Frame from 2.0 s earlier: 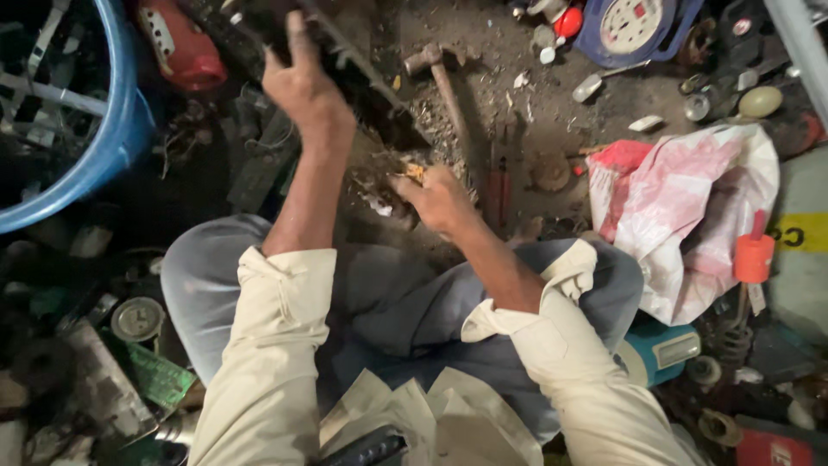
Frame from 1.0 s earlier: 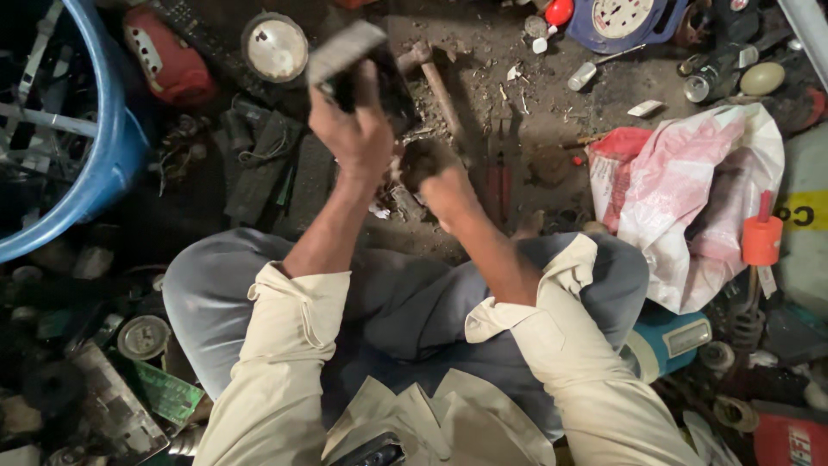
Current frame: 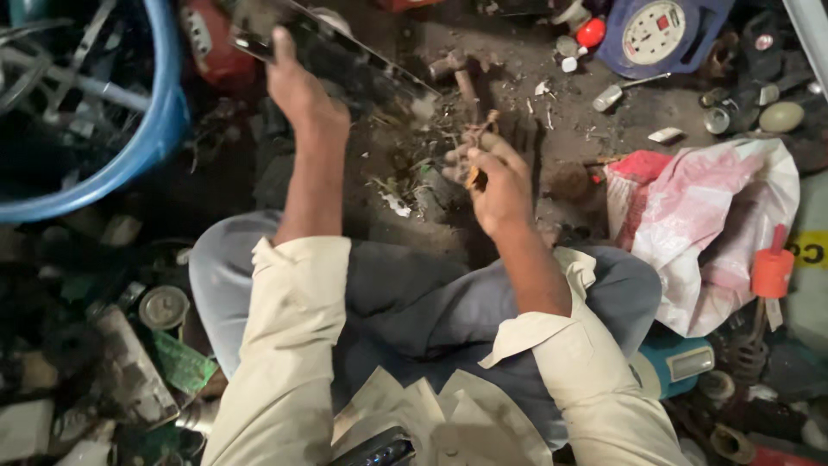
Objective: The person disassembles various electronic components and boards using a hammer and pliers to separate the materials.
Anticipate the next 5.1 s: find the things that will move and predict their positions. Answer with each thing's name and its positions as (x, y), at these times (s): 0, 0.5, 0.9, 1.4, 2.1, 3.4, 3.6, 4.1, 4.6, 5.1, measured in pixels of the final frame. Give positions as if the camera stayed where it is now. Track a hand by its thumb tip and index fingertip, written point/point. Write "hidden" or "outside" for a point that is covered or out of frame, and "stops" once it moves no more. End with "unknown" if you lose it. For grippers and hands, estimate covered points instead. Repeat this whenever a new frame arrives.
black rectangular device casing: (336, 62) (392, 115) (596, 152) hidden hidden hidden hidden hidden hidden hidden
dark remote control: (276, 168) (276, 168) (276, 168) (276, 168) (276, 168) (390, 153) (462, 88) (474, 95) (485, 55) (462, 139)
left hand: (278, 36)/(285, 22) (356, 80)/(375, 83) (442, 195)/(442, 172) (455, 163)/(457, 124) (39, 221)/(89, 206) (385, 122)/(375, 105) (390, 104)/(382, 103) (376, 95)/(375, 101) (393, 97)/(391, 108) (415, 151)/(425, 105)
right hand: (470, 150)/(463, 136) (412, 168)/(436, 118) (624, 177)/(621, 171) (560, 147)/(556, 141) (445, 176)/(442, 163) (402, 195)/(408, 178) (446, 135)/(465, 137) (475, 129)/(496, 123) (456, 127)/(482, 122) (448, 138)/(468, 113)

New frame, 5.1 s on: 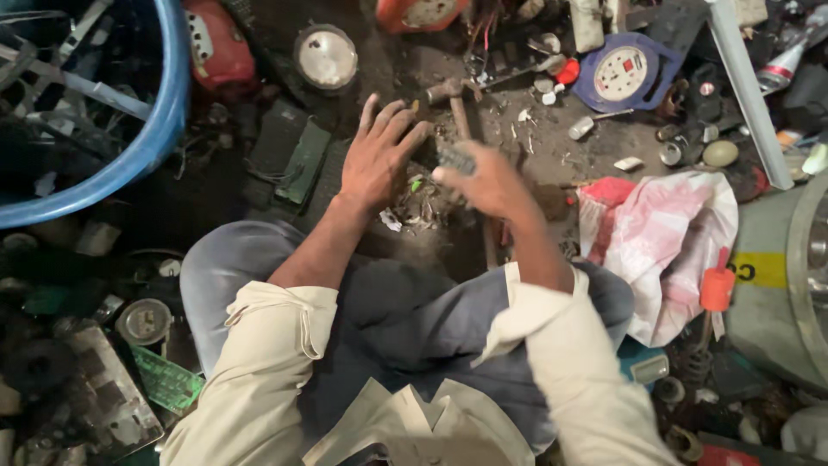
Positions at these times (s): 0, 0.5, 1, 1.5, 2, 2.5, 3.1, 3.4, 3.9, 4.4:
claw hammer: (464, 133) (464, 133) (464, 133) (464, 133) (468, 140) (470, 92) (439, 109) (441, 103) (434, 101) (480, 91)
dark remote control: (454, 159) (481, 109) (448, 106) (420, 135) (376, 99) (376, 100) (370, 96) stops
left hand: (406, 168)/(419, 124) (395, 144)/(378, 98) (410, 143)/(400, 133) (425, 149)/(427, 131) (376, 121)/(355, 107) (367, 139)/(354, 134) (363, 135)/(351, 137) (365, 133)/(351, 136) (366, 129)/(351, 129) (362, 126)/(355, 129)
right hand: (442, 158)/(462, 135) (463, 154)/(485, 157) (429, 180)/(444, 184) (418, 186)/(419, 179) (464, 175)/(486, 163) (467, 142)/(476, 134) (449, 145)/(470, 126) (447, 152)/(466, 138) (442, 151)/(462, 129) (466, 162)/(488, 142)

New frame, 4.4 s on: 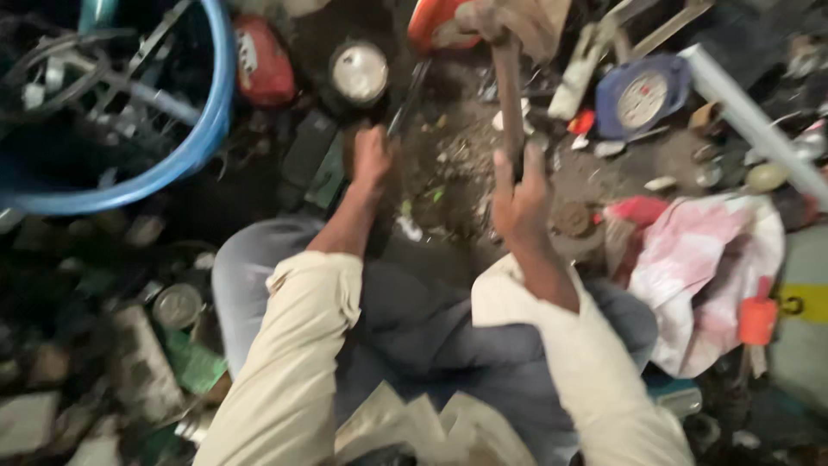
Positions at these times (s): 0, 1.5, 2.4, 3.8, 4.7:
claw hammer: (510, 101) (493, 135) stops
dark remote control: (405, 106) (462, 145) (406, 144) (414, 186) (402, 163)
left hand: (396, 135)/(388, 138) (463, 149)/(466, 133) (395, 94)/(407, 96) (424, 118)/(431, 144) (376, 88)/(395, 92)
right hand: (494, 169)/(516, 150) (458, 165)/(464, 138) (464, 151)/(495, 116) (423, 190)/(447, 134) (526, 133)/(536, 118)

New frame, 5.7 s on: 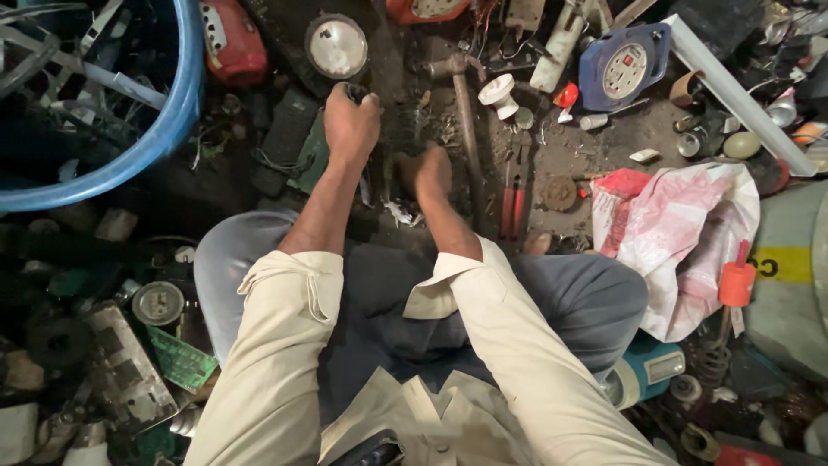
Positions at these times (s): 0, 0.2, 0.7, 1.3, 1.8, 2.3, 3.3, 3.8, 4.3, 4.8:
claw hammer: (467, 126) (467, 126) (467, 126) (467, 126) (469, 119) (466, 102) (555, 71) (481, 63) (518, 58) (523, 54)
dark remote control: (362, 142) (427, 131) (499, 146) hidden hidden hidden hidden hidden hidden hidden
round torch head with blue ring: (336, 48) (336, 48) (336, 48) (347, 50) (386, 71) (361, 70) (366, 58) (370, 61) stops
left hand: (372, 95)/(362, 94) (369, 91)/(367, 95) (377, 79)/(379, 84) (371, 79)/(331, 11) (382, 73)/(351, 34) (367, 109)/(341, 42) (365, 100)/(346, 44) (354, 96)/(340, 38) (374, 92)/(345, 65) (384, 105)/(347, 46)
right hand: (399, 156)/(418, 149) (421, 154)/(424, 141) (493, 163)/(496, 150) (456, 180)/(458, 165) (458, 173)/(475, 158) (454, 160)/(454, 167) (495, 154)/(499, 150) (468, 150)/(477, 148) (502, 137)/(503, 147) (480, 153)/(495, 144)

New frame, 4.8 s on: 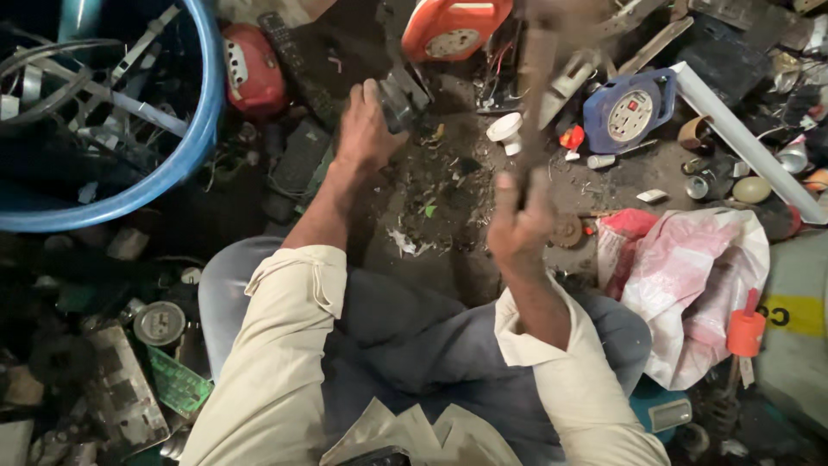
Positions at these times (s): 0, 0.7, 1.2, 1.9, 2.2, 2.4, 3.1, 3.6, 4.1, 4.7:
claw hammer: (537, 97) (480, 167) (467, 180) stops
round torch head with blue ring: (396, 98) (387, 86) (446, 138) (463, 153) (438, 127) (417, 114) (424, 133) (440, 166) (444, 178) (444, 178)
small green circuit board with wires: hidden (423, 78) (462, 165) (454, 187) (452, 195) (452, 196) (512, 169) (523, 152) (509, 153) (486, 177)
small block battery: hidden hidden hidden hidden hidden hidden (463, 216) (468, 190) (445, 161) hidden
left hand: (404, 137)/(374, 82) (402, 128)/(376, 58) (416, 173)/(450, 102) (462, 189)/(452, 112) (445, 155)/(439, 118) (440, 148)/(416, 101) (431, 151)/(414, 89) (466, 214)/(476, 174) (453, 179)/(455, 166) (445, 167)/(452, 164)
right hand: (493, 185)/(508, 177) (470, 199)/(474, 202) (445, 187)/(455, 157) (453, 184)/(445, 167) (449, 190)/(447, 173) (448, 203)/(453, 185) (524, 168)/(511, 175) (546, 158)/(530, 143) (512, 166)/(522, 150) (468, 184)/(473, 162)

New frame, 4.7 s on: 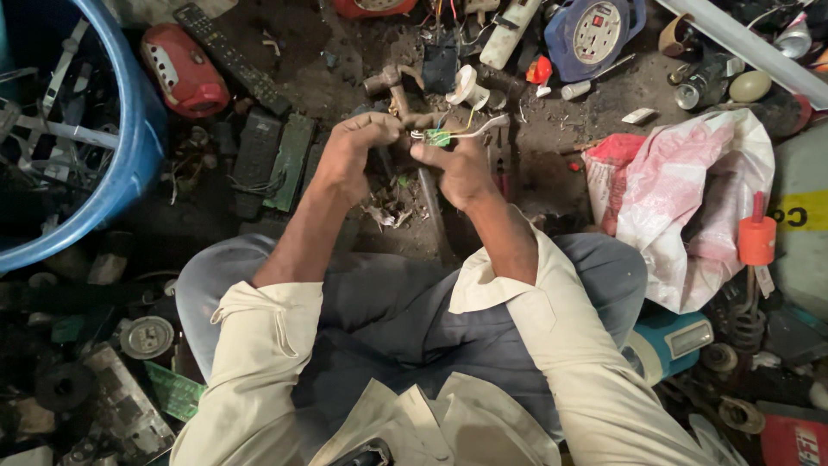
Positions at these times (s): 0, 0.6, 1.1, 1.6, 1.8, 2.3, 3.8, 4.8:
round torch head with blue ring: (382, 153) (382, 153) (382, 153) (382, 153) (382, 153) (382, 153) (421, 165) (417, 155)
small green circuit board with wires: (437, 136) (429, 122) (439, 129) (551, 100) (528, 88) (436, 162) hidden hidden
small block battery: hidden hidden hidden (487, 238) (471, 222) (405, 159) (376, 193) hidden
left hand: (391, 134)/(398, 129) (403, 145)/(408, 142) (420, 145)/(420, 149) (476, 235)/(475, 224) (441, 171)/(446, 168) (340, 94)/(343, 89) (373, 152)/(386, 154) (393, 142)/(394, 149)
right hand: (419, 147)/(422, 122) (429, 126)/(426, 121) (429, 121)/(434, 120) (539, 91)/(524, 94) (521, 96)/(522, 94) (411, 174)/(414, 160) (442, 198)/(454, 142) (438, 190)/(428, 168)

